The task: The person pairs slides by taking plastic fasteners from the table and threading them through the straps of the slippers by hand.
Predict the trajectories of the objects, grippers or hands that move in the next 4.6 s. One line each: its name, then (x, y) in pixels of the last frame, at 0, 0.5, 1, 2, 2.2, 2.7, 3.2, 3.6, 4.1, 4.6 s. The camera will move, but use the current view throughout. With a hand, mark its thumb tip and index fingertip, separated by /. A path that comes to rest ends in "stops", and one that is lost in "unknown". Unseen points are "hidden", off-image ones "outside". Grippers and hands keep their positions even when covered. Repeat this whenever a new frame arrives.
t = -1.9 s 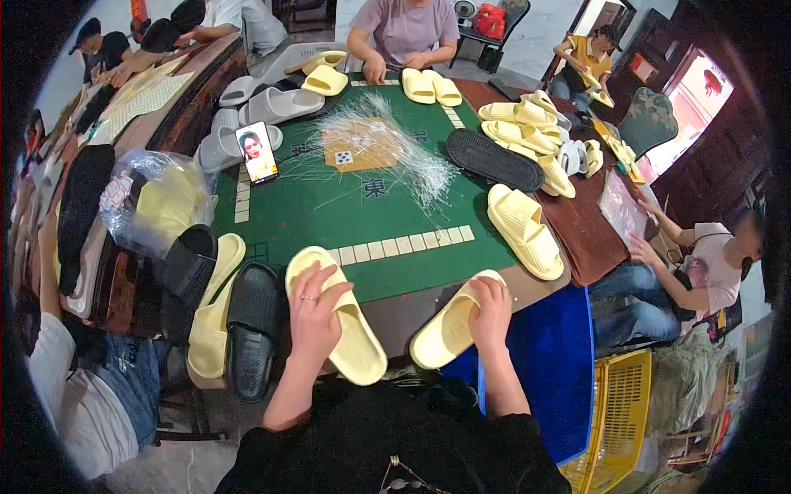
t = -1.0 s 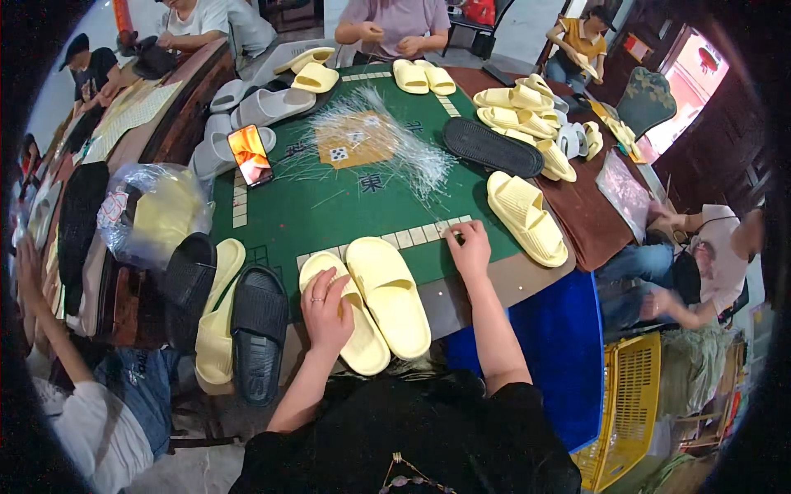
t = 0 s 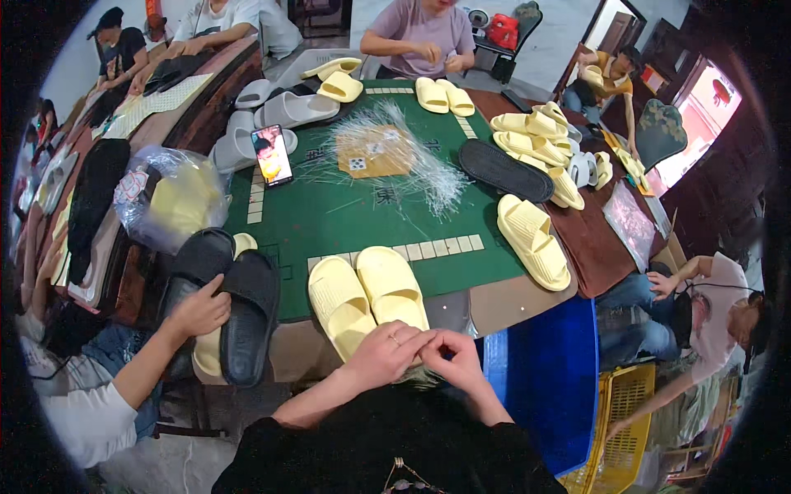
thin clear plastic fastener: hidden hidden (402, 213) (376, 328) (380, 338) (370, 340) (389, 344) (361, 287) (342, 259) (346, 258)
left hand: (415, 348)/(428, 331) (404, 358)/(415, 350) (370, 351)/(377, 345) (367, 329)/(376, 339) (358, 322)/(370, 331) (336, 311)/(347, 317) (326, 288)/(318, 270) (352, 260)/(352, 254) (331, 253)/(325, 236) (333, 252)/(332, 249)
right hand: (425, 351)/(430, 353) (421, 312)/(419, 303) (407, 229)/(406, 226) (393, 316)/(388, 315) (395, 344)/(393, 345) (397, 367)/(401, 370) (394, 351)/(402, 353) (364, 313)/(370, 313) (432, 341)/(433, 337) (498, 313)/(497, 316)

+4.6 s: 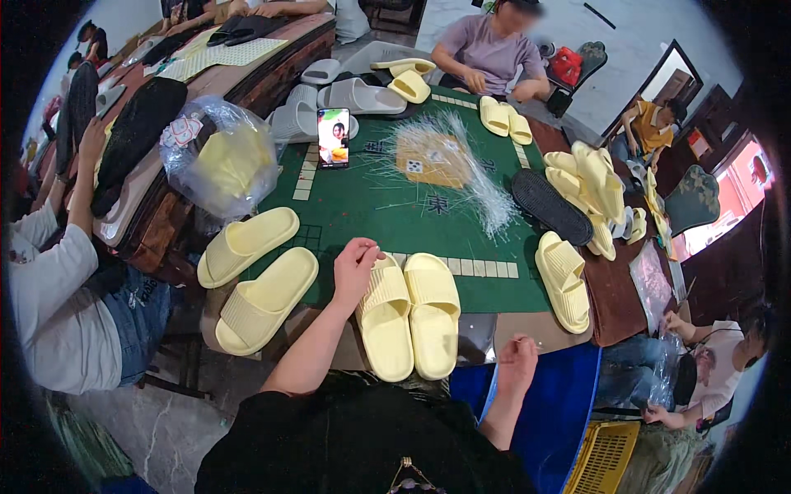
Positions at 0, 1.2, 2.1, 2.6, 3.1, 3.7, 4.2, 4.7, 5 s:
thin clear plastic fastener: (384, 257) (422, 282) (418, 281) (407, 259) (402, 257) (407, 254) stops
left hand: (374, 248)/(373, 244) (423, 268)/(421, 272) (416, 268)/(415, 266) (401, 253)/(402, 251) (396, 247)/(398, 242) (395, 247)/(400, 248) (398, 252)/(400, 251) (401, 258)/(402, 257) (402, 261)/(403, 260)
right hand: (519, 342)/(517, 345) (427, 302)/(424, 307) (424, 307)/(424, 312) (441, 306)/(446, 301) (411, 263)/(411, 260) stops

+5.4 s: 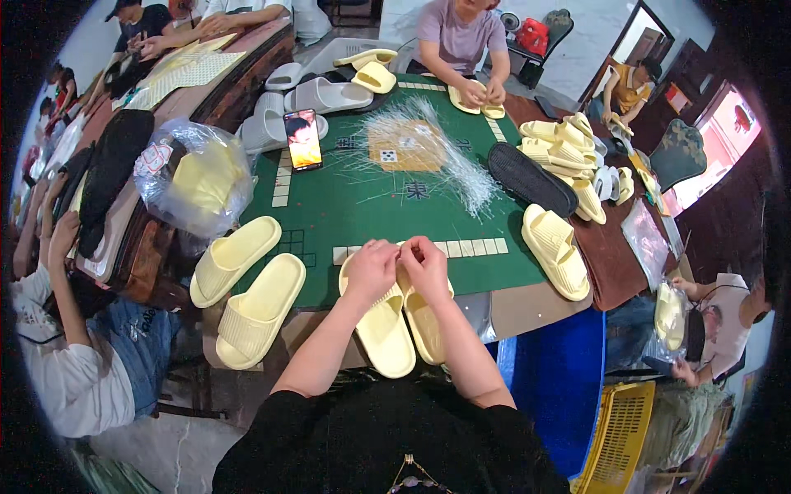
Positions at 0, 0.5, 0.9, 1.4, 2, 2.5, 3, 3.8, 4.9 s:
pale yellow slide slipper: (381, 317) (380, 317) (376, 317) (294, 309) (230, 292) (235, 290) stops
pale yellow slide slipper: (425, 309) (422, 304) (424, 303) (351, 294) (276, 262) stops
pale yellow slide slipper: (550, 241) (550, 241) (550, 241) (550, 241) (550, 241) (549, 243) (491, 251) (380, 281) (364, 303)
pale yellow slide slipper: (562, 267) (562, 267) (562, 267) (562, 267) (562, 267) (564, 269) (522, 278) (435, 302) (411, 299)
left hand: (392, 254)/(395, 252) (420, 303)/(404, 263) (405, 293)/(402, 259) (321, 288)/(319, 245) (249, 248)/(241, 230) (249, 249)/(241, 232) (346, 295)/(342, 252) (404, 302)/(378, 257) (377, 289)/(389, 259)
right hand: (404, 248)/(404, 248) (426, 237)/(424, 234) (448, 237)/(446, 237) (428, 250)/(429, 249) (438, 241)/(438, 239) (540, 255)/(556, 247) (495, 282)/(501, 276) (413, 307)/(433, 281) (406, 289)/(397, 278)

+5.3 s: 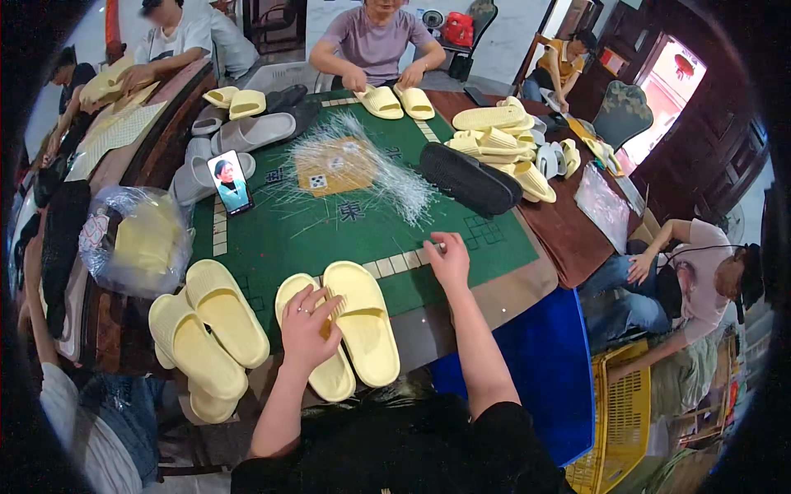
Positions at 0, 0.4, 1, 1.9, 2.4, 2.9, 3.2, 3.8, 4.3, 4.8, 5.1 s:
pale yellow slide slipper: (315, 338) (316, 338) (317, 336) (317, 339) (314, 345) (309, 345) (298, 354) stops
thin clear plastic fastener: hidden hidden hidden (431, 219) (455, 250) (431, 282) (412, 306) (362, 365) (367, 375) (324, 311) (324, 306)
left hand: (332, 326)/(338, 301) (328, 323)/(331, 304) (327, 323)/(329, 307) (327, 319)/(327, 306) (333, 317)/(333, 306) (332, 317)/(331, 304) (383, 355)/(387, 334) (346, 350)/(358, 353) (277, 303)/(274, 290) (317, 293)/(315, 287) (310, 285)/(310, 279)
right hand: (427, 245)/(431, 238) (443, 233)/(465, 214) (443, 203)/(445, 202) (432, 218)/(435, 223) (462, 245)/(456, 254) (575, 340)/(570, 342) (421, 356)/(430, 361) (379, 377)/(383, 371) (374, 380)/(380, 381) (328, 337)/(338, 340) (333, 338)/(338, 338)

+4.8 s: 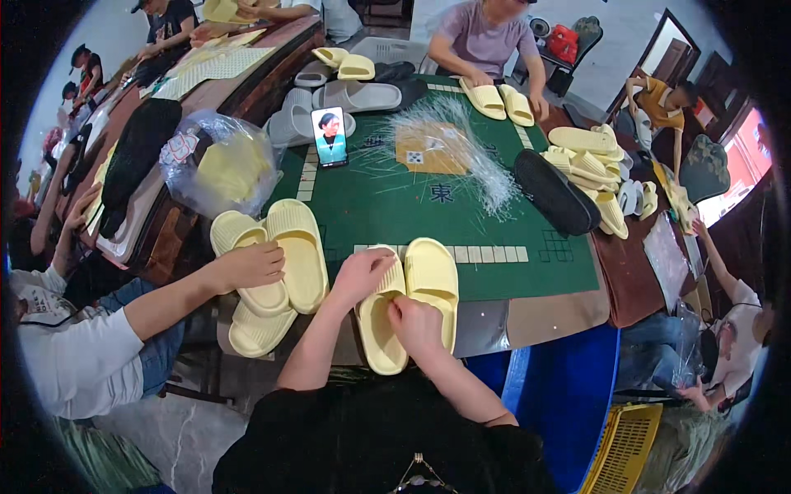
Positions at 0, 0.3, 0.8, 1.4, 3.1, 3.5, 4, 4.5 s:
pale yellow slide slipper: (433, 294) (433, 294) (433, 294) (433, 294) (450, 294) (441, 298) (436, 304) (436, 304)
thin clear plastic fastener: (394, 279) (395, 274) (386, 250) (389, 249) (438, 269) (421, 267) (404, 234) (398, 232)
left hand: (392, 260)/(391, 254) (386, 251)/(388, 246) (379, 250)/(378, 246) (379, 248)/(382, 245) (433, 262)/(434, 260) (415, 248)/(416, 244) (393, 228)/(397, 223) (383, 224)/(389, 222)
right hand: (391, 304)/(398, 310) (395, 306)/(399, 307) (503, 337)/(502, 339) (487, 313)/(489, 317) (440, 293)/(440, 286) (428, 295)/(428, 296) (429, 257)/(431, 246) (408, 245)/(406, 242)

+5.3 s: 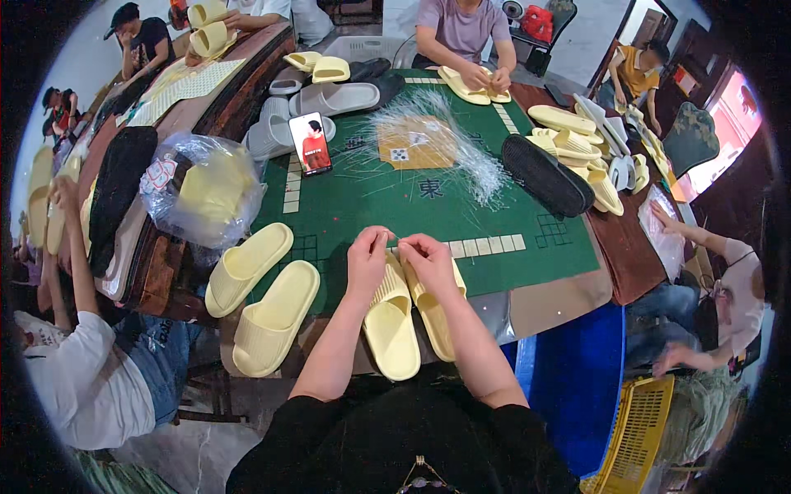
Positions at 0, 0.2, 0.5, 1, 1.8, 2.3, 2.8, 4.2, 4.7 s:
pale yellow slide slipper: (389, 317) (389, 317) (389, 317) (389, 317) (389, 317) (389, 317) (389, 317) (389, 317) (371, 317)
left hand: (383, 235)/(386, 236) (387, 237)/(391, 238) (386, 236)/(390, 239) (385, 234)/(386, 230) (382, 234)/(384, 235) (380, 233)/(382, 234) (383, 235)/(385, 234) (424, 298)/(406, 257) (401, 294)/(392, 264)
right hand: (401, 246)/(399, 245) (406, 242)/(403, 237) (421, 238)/(420, 223) (409, 241)/(407, 237) (402, 247)/(401, 245) (402, 247)/(402, 247) (404, 245)/(405, 244) (424, 232)/(423, 230) (457, 229)/(457, 226)

